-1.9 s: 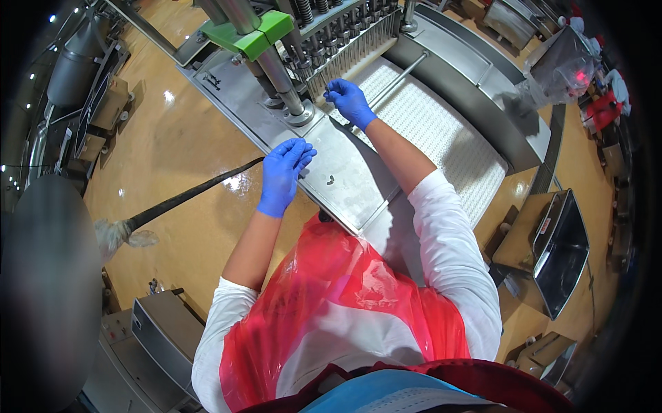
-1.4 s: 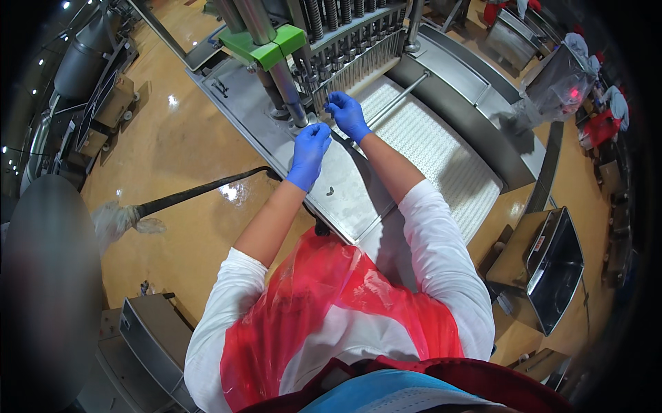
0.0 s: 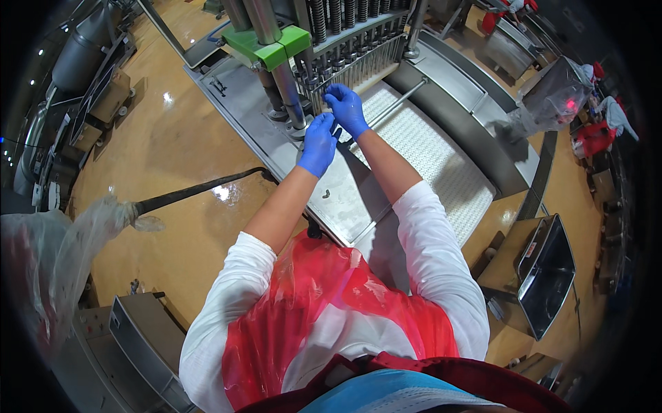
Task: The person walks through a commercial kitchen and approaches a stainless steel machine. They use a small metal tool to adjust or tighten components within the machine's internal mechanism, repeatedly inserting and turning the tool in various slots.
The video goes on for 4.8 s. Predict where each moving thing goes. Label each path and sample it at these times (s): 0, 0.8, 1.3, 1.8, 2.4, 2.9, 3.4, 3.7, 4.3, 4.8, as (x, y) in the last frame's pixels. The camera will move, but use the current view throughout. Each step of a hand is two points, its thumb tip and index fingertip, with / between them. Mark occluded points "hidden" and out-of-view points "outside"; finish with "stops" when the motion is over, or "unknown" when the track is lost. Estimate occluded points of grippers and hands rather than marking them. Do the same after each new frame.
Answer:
left hand: (331, 114)/(332, 114) (318, 101)/(319, 97) (321, 98)/(323, 92) (322, 95)/(326, 86) (322, 98)/(328, 87) (317, 91)/(323, 83) (325, 76)/(327, 74) (321, 80)/(325, 76) (323, 90)/(325, 80) (324, 89)/(327, 80)
right hand: (327, 97)/(327, 91) (324, 76)/(332, 73) (321, 67)/(324, 63) (319, 76)/(321, 72) (322, 67)/(325, 66) (323, 59)/(324, 58) (335, 80)/(331, 70) (332, 65)/(332, 58) (328, 48)/(326, 37) (336, 48)/(327, 39)

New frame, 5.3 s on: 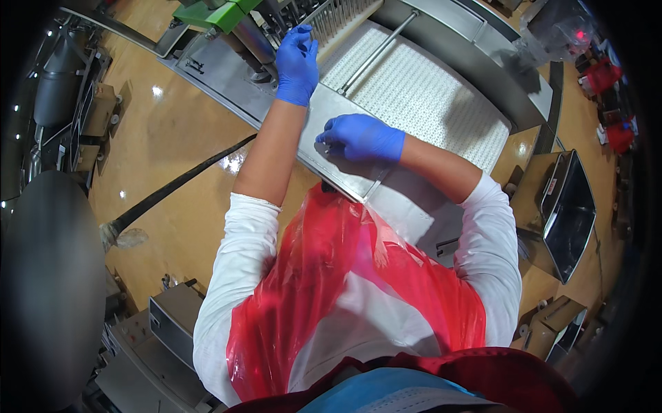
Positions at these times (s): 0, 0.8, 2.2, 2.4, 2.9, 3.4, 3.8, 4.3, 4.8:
small L-shaped metal key tool: (327, 149) outside outside (284, 1) (282, 1) outside outside (284, 1) (288, 0)
right hand: (336, 151)/(331, 144) outside outside outside outside outside outside outside outside

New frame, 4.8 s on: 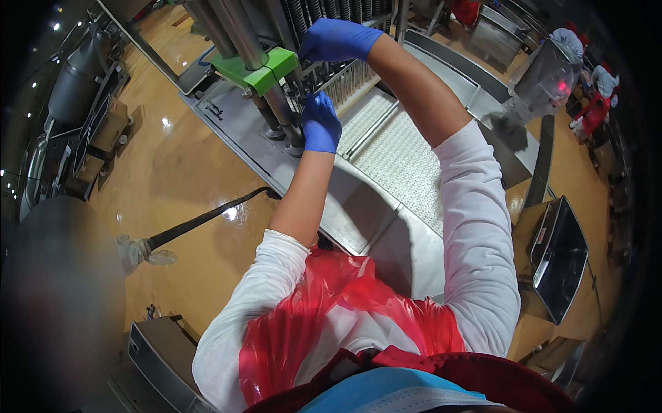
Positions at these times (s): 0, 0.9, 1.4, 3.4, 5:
right hand: (312, 54)/(308, 55) (305, 58)/(303, 58) (306, 60)/(306, 58) (306, 57)/(308, 56) (327, 70)/(312, 64)

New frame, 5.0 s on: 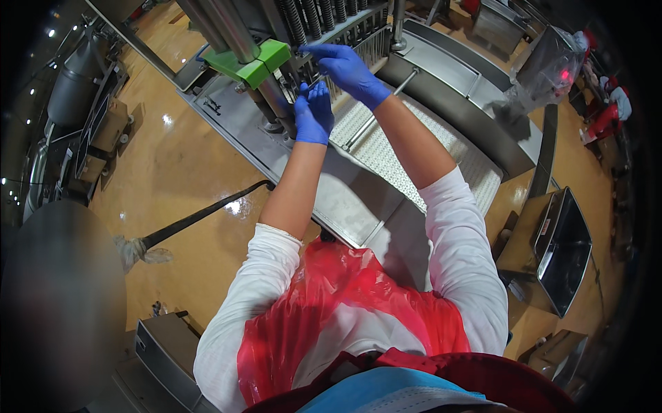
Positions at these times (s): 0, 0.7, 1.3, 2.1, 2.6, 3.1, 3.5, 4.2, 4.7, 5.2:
small L-shaped metal key tool: (303, 60) (306, 62) (313, 56) (309, 63) (313, 66) (304, 61) (300, 75) (302, 68) (305, 61) (306, 72)
right hand: (325, 61)/(310, 55) (327, 58)/(317, 45) (323, 65)/(310, 55) (318, 64)/(306, 60) (321, 61)/(310, 53) (305, 55)/(302, 51) (297, 63)/(301, 57) (308, 60)/(307, 57) (312, 51)/(303, 51) (301, 57)/(307, 55)

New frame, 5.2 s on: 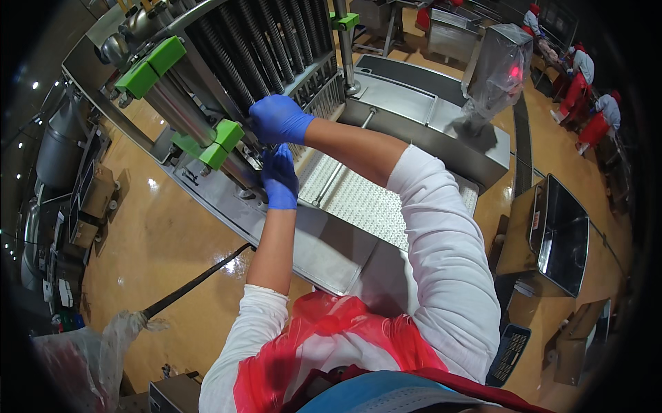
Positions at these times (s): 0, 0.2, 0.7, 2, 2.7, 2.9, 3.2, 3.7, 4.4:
right hand: (255, 127)/(261, 124) (259, 128)/(261, 124) (263, 128)/(260, 125) (263, 117)/(254, 116) (269, 121)/(261, 121) (265, 126)/(261, 124) (264, 129)/(263, 126) (259, 124)/(260, 120) (267, 116)/(259, 119)

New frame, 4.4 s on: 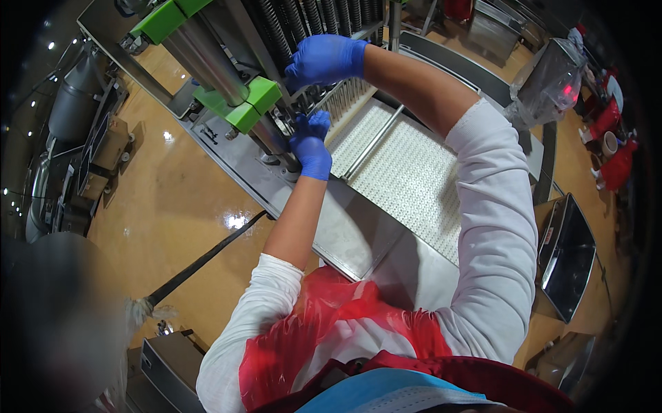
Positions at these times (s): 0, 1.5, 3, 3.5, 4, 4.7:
left hand: (297, 115)/(313, 112) (306, 112)/(312, 105) (209, 231)/(213, 225) (213, 90)/(225, 91) (336, 26)/(345, 25) (373, 20)/(375, 22)
right hand: (307, 77)/(297, 79) (291, 82)/(301, 80) (375, 95)/(383, 85) (388, 190)/(398, 181) (223, 173)/(227, 171) (382, 45)/(381, 33)

